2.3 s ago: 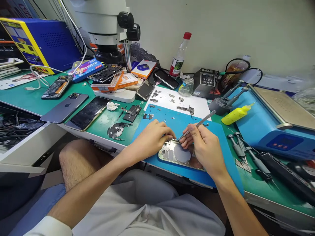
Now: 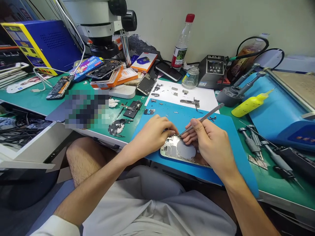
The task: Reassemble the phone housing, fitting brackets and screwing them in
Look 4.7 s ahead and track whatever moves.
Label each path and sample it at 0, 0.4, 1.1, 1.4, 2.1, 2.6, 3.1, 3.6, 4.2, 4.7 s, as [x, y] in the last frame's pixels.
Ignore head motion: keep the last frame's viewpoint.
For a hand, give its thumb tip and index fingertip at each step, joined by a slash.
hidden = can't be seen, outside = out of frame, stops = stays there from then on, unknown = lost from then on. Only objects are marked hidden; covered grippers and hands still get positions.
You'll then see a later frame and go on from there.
metal tweezers: [202, 120] [201, 118] [204, 120] [206, 122] [212, 132] [212, 133] [212, 133] [215, 133] [273, 136] [270, 138]
left hand: [174, 131]/[178, 136] [174, 131]/[177, 136] [175, 132]/[174, 136] [176, 133]/[175, 137] [175, 134]/[175, 137] [175, 133]/[176, 138] [173, 136]/[176, 139] [174, 135]/[175, 138] [192, 126]/[190, 126] [206, 125]/[202, 130]
right hand: [190, 117]/[186, 130] [190, 117]/[187, 130] [193, 120]/[188, 130] [193, 122]/[188, 131] [199, 131]/[190, 136] [197, 131]/[189, 135] [199, 132]/[189, 136] [202, 130]/[192, 135] [275, 140]/[285, 115] [267, 137]/[259, 126]

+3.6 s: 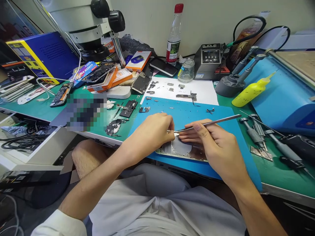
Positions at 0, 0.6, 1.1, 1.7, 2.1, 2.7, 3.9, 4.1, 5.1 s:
metal tweezers: [208, 124] [273, 122] [269, 125] [261, 121] [229, 108] [207, 110] [196, 118] [196, 118] [190, 116]
left hand: [169, 130]/[171, 133] [186, 120]/[185, 120] [202, 118]/[199, 123] [185, 113]/[182, 114] [167, 118]/[162, 118] [165, 122]/[163, 121] [163, 124]/[170, 129] [162, 124]/[169, 129] [165, 125]/[169, 130]
right hand: [193, 122]/[186, 128] [276, 127]/[285, 98] [266, 124]/[257, 113] [242, 130]/[238, 126] [197, 116]/[203, 111] [176, 116]/[177, 117] [173, 126]/[172, 126] stops

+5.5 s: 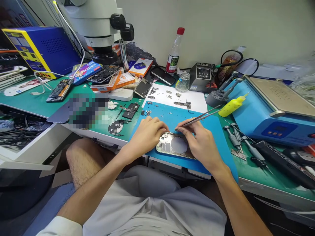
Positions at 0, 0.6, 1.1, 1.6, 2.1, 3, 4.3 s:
metal tweezers: [199, 118] [235, 128] [249, 130] [255, 129] [233, 124] [225, 127] [219, 124]
left hand: [165, 128]/[167, 133] [195, 120]/[194, 123] [202, 123]/[201, 128] [192, 118]/[188, 120] [180, 128]/[175, 128] [173, 121]/[170, 124] [177, 139]/[185, 118]
right hand: [181, 126]/[179, 126] [211, 129]/[209, 129] [221, 129]/[218, 129] [223, 126]/[220, 127] [206, 123]/[205, 125] [199, 125]/[198, 125] [188, 131]/[186, 131]

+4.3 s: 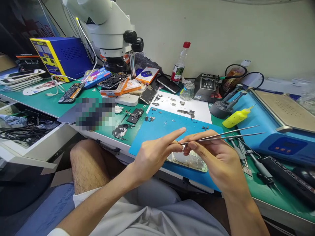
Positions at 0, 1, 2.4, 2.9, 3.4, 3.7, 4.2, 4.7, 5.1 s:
open phone housing: [187, 158] [178, 154] [179, 153] [178, 153] [177, 153] [178, 154] [170, 144] [186, 156] [178, 152]
metal tweezers: [221, 136] [198, 132] [203, 131] [198, 136] [196, 137] [197, 134] [251, 142] [244, 147] [243, 147]
left hand: [179, 147]/[188, 128] [166, 135]/[171, 139] [170, 149]/[171, 143] [169, 149]/[172, 143] [170, 154]/[169, 139] [168, 163]/[168, 141] [183, 122]/[185, 128] [207, 144]/[198, 148] [194, 136]/[192, 141]
right hand: [190, 141]/[188, 141] [177, 137]/[175, 137] [182, 135]/[182, 136] [179, 139]/[176, 140] [178, 139]/[176, 140] [179, 138]/[178, 140] [245, 143]/[237, 136] [243, 145]/[229, 138] [242, 145]/[228, 138]

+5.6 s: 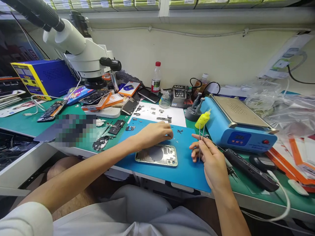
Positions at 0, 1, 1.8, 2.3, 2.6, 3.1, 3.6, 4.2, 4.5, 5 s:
metal tweezers: [201, 141] [202, 141] [179, 129] [182, 132] [180, 135] [177, 134] [176, 134] [181, 134] [176, 158] [173, 148]
left hand: [171, 137]/[170, 138] [170, 136]/[169, 140] [156, 139]/[156, 141] [155, 139]/[155, 141] [155, 139]/[155, 140] [155, 138]/[155, 141] [156, 139]/[154, 142] [154, 133]/[155, 134] [157, 132]/[156, 142] [157, 138]/[158, 141]
right hand: [199, 139]/[192, 135] [198, 139]/[193, 134] [169, 127]/[167, 132] [167, 132]/[171, 134] [164, 133]/[165, 138] [165, 134]/[164, 137] [165, 134]/[163, 138] [167, 134]/[165, 138] [166, 148]/[154, 142] [162, 145]/[157, 144]

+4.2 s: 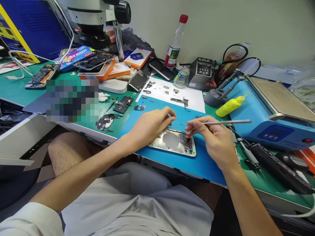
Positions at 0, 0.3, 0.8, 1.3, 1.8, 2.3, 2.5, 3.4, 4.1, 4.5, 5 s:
metal tweezers: [216, 123] [207, 152] [202, 139] [211, 118] [199, 116] [198, 113] [198, 114] [198, 113] [198, 112] [201, 116] [205, 122]
left hand: [173, 117]/[172, 118] [179, 116]/[175, 128] [177, 123]/[176, 127] [174, 123]/[176, 127] [170, 124]/[175, 130] [170, 124]/[174, 129] [170, 124]/[174, 129] [170, 124]/[175, 129] [172, 124]/[175, 129] [175, 129]/[175, 130] [175, 129]/[176, 132]
right hand: [194, 120]/[188, 124] [188, 137]/[178, 129] [185, 133]/[179, 131] [197, 118]/[191, 127] [183, 119]/[181, 129] [182, 118]/[181, 129] [182, 118]/[182, 129] [182, 117]/[181, 128] [183, 117]/[182, 128] [183, 120]/[183, 130] [187, 124]/[183, 132]

